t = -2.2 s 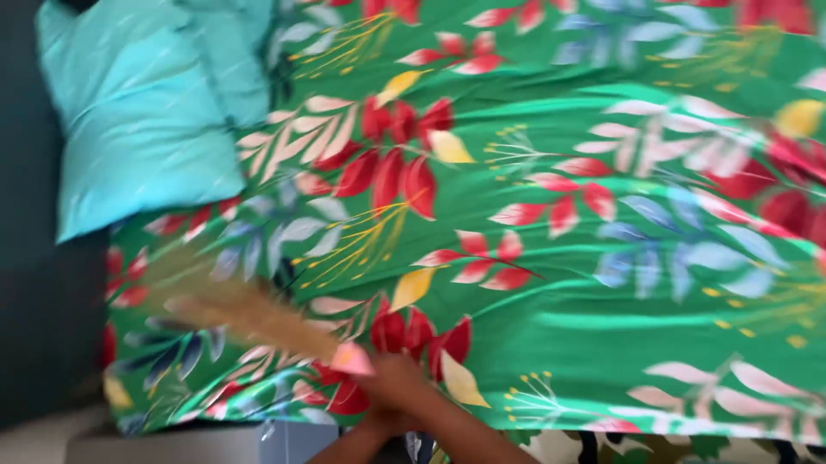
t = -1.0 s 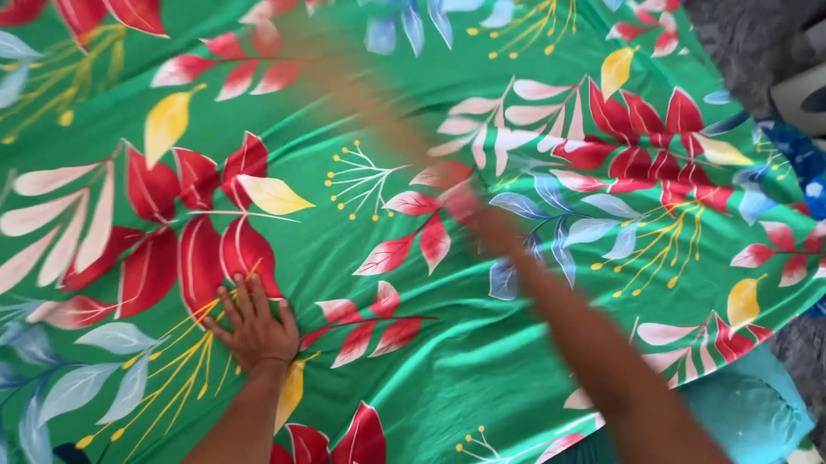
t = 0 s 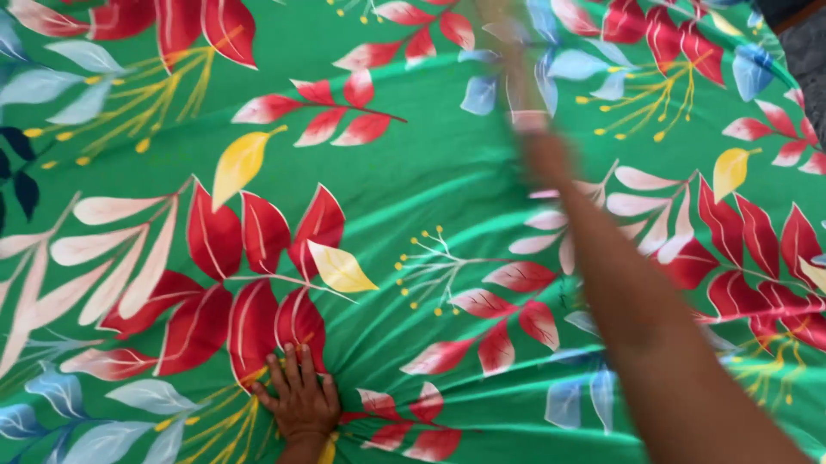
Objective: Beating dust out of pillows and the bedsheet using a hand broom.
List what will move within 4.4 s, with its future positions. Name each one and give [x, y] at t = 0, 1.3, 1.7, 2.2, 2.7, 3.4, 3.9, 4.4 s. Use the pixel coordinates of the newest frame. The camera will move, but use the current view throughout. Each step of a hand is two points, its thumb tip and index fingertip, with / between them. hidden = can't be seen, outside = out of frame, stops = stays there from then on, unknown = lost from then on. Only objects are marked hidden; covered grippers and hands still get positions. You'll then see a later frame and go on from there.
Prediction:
straw hand broom with pink handle: [516, 71] [606, 141] [531, 117] [590, 78] outside [294, 149] outside [480, 324]
left hand: [327, 375]/[301, 346] [347, 194]/[325, 155] [339, 204]/[321, 166] [338, 202]/[317, 163] [341, 192]/[320, 156] [342, 205]/[317, 168] [374, 220]/[350, 186] outside
right hand: [532, 157]/[537, 159] [559, 255]/[556, 235] [563, 231]/[563, 224] [521, 213]/[518, 202] [508, 33]/[508, 18] [369, 239]/[365, 210] outside outside/[537, 455]

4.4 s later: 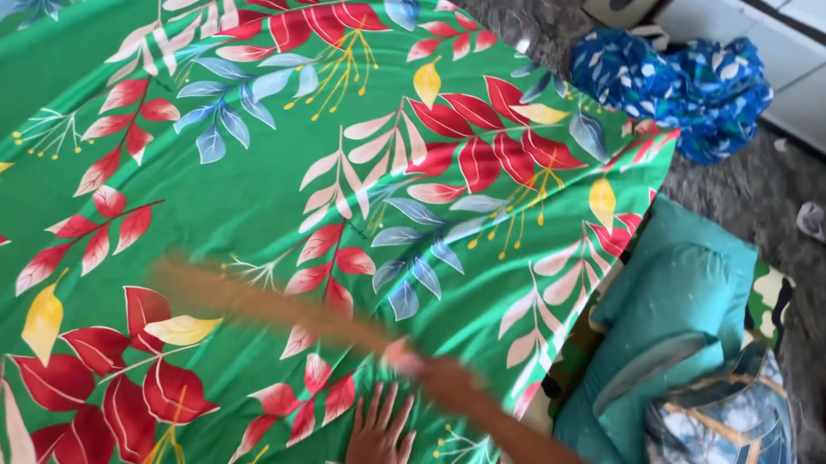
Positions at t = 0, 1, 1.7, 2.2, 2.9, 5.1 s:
straw hand broom with pink handle: [303, 316] [488, 313] outside [516, 267] outside [617, 162]
right hand: [424, 383]/[414, 366] [578, 441]/[581, 418] outside [488, 337]/[468, 323] outside [586, 284]/[594, 287]

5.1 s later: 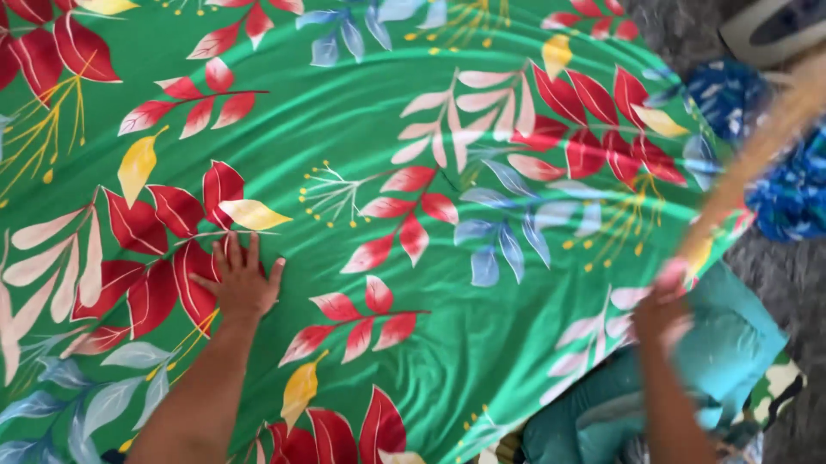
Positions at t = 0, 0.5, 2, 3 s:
straw hand broom with pink handle: [733, 180] [269, 93] outside [516, 224]
left hand: [280, 259]/[250, 233] [261, 222]/[224, 200] [263, 221]/[230, 207] [412, 345]/[380, 313]
right hand: [641, 289]/[645, 295] [375, 164]/[381, 167] [428, 46]/[416, 21] [483, 375]/[478, 363]

